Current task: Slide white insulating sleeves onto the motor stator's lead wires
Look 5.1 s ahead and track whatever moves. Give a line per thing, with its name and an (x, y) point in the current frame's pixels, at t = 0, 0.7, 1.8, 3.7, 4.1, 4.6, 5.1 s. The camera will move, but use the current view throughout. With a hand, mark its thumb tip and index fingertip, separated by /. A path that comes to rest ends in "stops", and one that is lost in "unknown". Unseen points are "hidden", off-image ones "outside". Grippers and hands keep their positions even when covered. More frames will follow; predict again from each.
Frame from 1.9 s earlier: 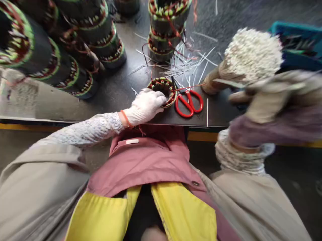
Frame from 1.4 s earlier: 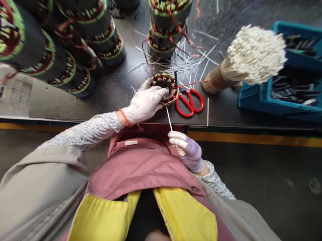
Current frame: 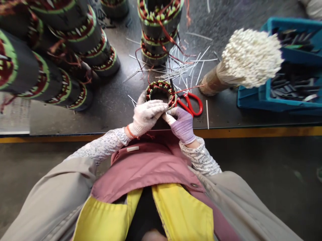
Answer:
thin white sleeve: (167, 112) (167, 112) hidden (204, 97) stops
left hand: (164, 109)/(167, 111) (163, 110)/(167, 111) (163, 109)/(167, 110) (150, 102)/(156, 104) (149, 109)/(156, 108) (159, 108)/(161, 106) (162, 109)/(164, 105)
right hand: (162, 115)/(166, 118) (162, 114)/(165, 118) (163, 110)/(165, 110) (228, 76)/(251, 54) (232, 87)/(240, 79) (247, 84)/(248, 75) (182, 129)/(184, 126)

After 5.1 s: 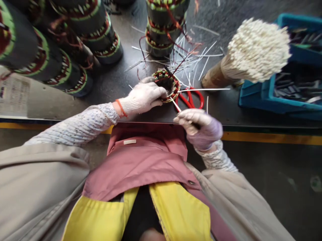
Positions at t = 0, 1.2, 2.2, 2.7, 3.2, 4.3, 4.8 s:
thin white sleeve: (176, 106) (166, 102) (165, 107) (169, 101) (169, 92) (199, 92) (199, 92)
left hand: (162, 102)/(165, 98) (163, 97)/(167, 79) (164, 102)/(169, 101) (165, 102)/(169, 101) (155, 101)/(163, 99) (155, 107)/(161, 99) (155, 107)/(158, 102)
right hand: (180, 120)/(182, 118) (164, 108)/(165, 103) (161, 108)/(165, 112) (162, 106)/(165, 108) (184, 59)/(174, 74) (254, 85)/(273, 70) unknown

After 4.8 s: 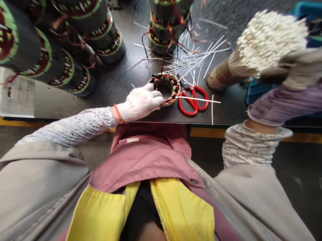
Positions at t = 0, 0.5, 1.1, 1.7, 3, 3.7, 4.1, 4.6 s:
copper-wound motor stator: (165, 89) (167, 91) (170, 90) (169, 86) (165, 89) (153, 99) (154, 97) (153, 89)
red-handled scissors: (191, 97) (191, 97) (191, 97) (191, 97) (191, 97) (182, 123) (190, 120) (189, 109)
thin white sleeve: hidden hidden (169, 116) (168, 109) (174, 110) (174, 110) hidden hidden
left hand: (158, 107)/(161, 102) (159, 106)/(166, 99) (163, 105)/(170, 95) (166, 104)/(169, 104) (159, 110)/(167, 97) (155, 112)/(159, 102) (154, 113)/(158, 105) (158, 115)/(168, 100)

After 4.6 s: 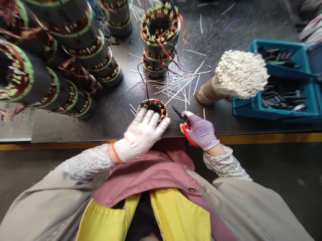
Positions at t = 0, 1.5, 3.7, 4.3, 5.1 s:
copper-wound motor stator: (152, 112) hidden (108, 97) stops
copper-wound motor stator: (160, 27) hidden (163, 109) (166, 104) (166, 105)
red-handled scissors: (185, 123) (188, 109) (193, 112) stops
thin white sleeve: hidden hidden (180, 113) (172, 132) (171, 132)
right hand: (182, 125)/(182, 115) (185, 111)/(189, 97) (184, 134)/(179, 131) (179, 158)/(177, 157) (177, 156)/(176, 155)

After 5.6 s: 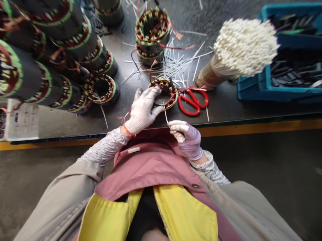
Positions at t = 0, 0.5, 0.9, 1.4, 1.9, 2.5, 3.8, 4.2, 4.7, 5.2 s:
thin white sleeve: (166, 116) (165, 113) (166, 107) (168, 113) (169, 109) hidden (204, 91) stops
thin white sleeve: hidden hidden hidden hidden hidden hidden (186, 111) (170, 120) (170, 120) (166, 111)
left hand: (162, 106)/(162, 89) (161, 107)/(163, 96) (162, 106)/(164, 90) (167, 107)/(169, 107) (165, 106)/(169, 106) (161, 111)/(167, 110) (164, 112)/(169, 106) (164, 110)/(168, 104) (166, 111)/(169, 103) (164, 109)/(168, 94)
right hand: (169, 128)/(168, 127) (164, 122)/(164, 124) (163, 114)/(164, 115) (164, 112)/(167, 115) (163, 110)/(165, 113) (176, 88)/(174, 105) (192, 140)/(190, 139) (176, 143)/(174, 142) (177, 143)/(176, 143) (170, 128)/(169, 128)

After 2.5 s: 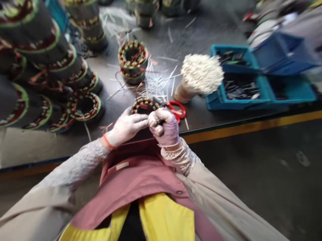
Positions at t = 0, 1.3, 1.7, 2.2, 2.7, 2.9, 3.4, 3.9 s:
copper-wound motor stator: (146, 110) (150, 108) stops
thin white sleeve: hidden (169, 123) (158, 131) (158, 131) (153, 123) stops
left hand: (148, 122)/(154, 121) (151, 123)/(155, 118) (151, 122)/(154, 116) (153, 122)/(155, 115) (151, 121)/(154, 107) (152, 119)/(153, 109) (154, 120)/(156, 121) (154, 121)/(157, 121)
right hand: (158, 103)/(159, 117) (176, 148)/(174, 147) (163, 153)/(162, 152) (164, 152)/(163, 152) (157, 138)/(156, 138) (156, 129)/(155, 129) (152, 126)/(152, 130) (152, 127)/(152, 130)

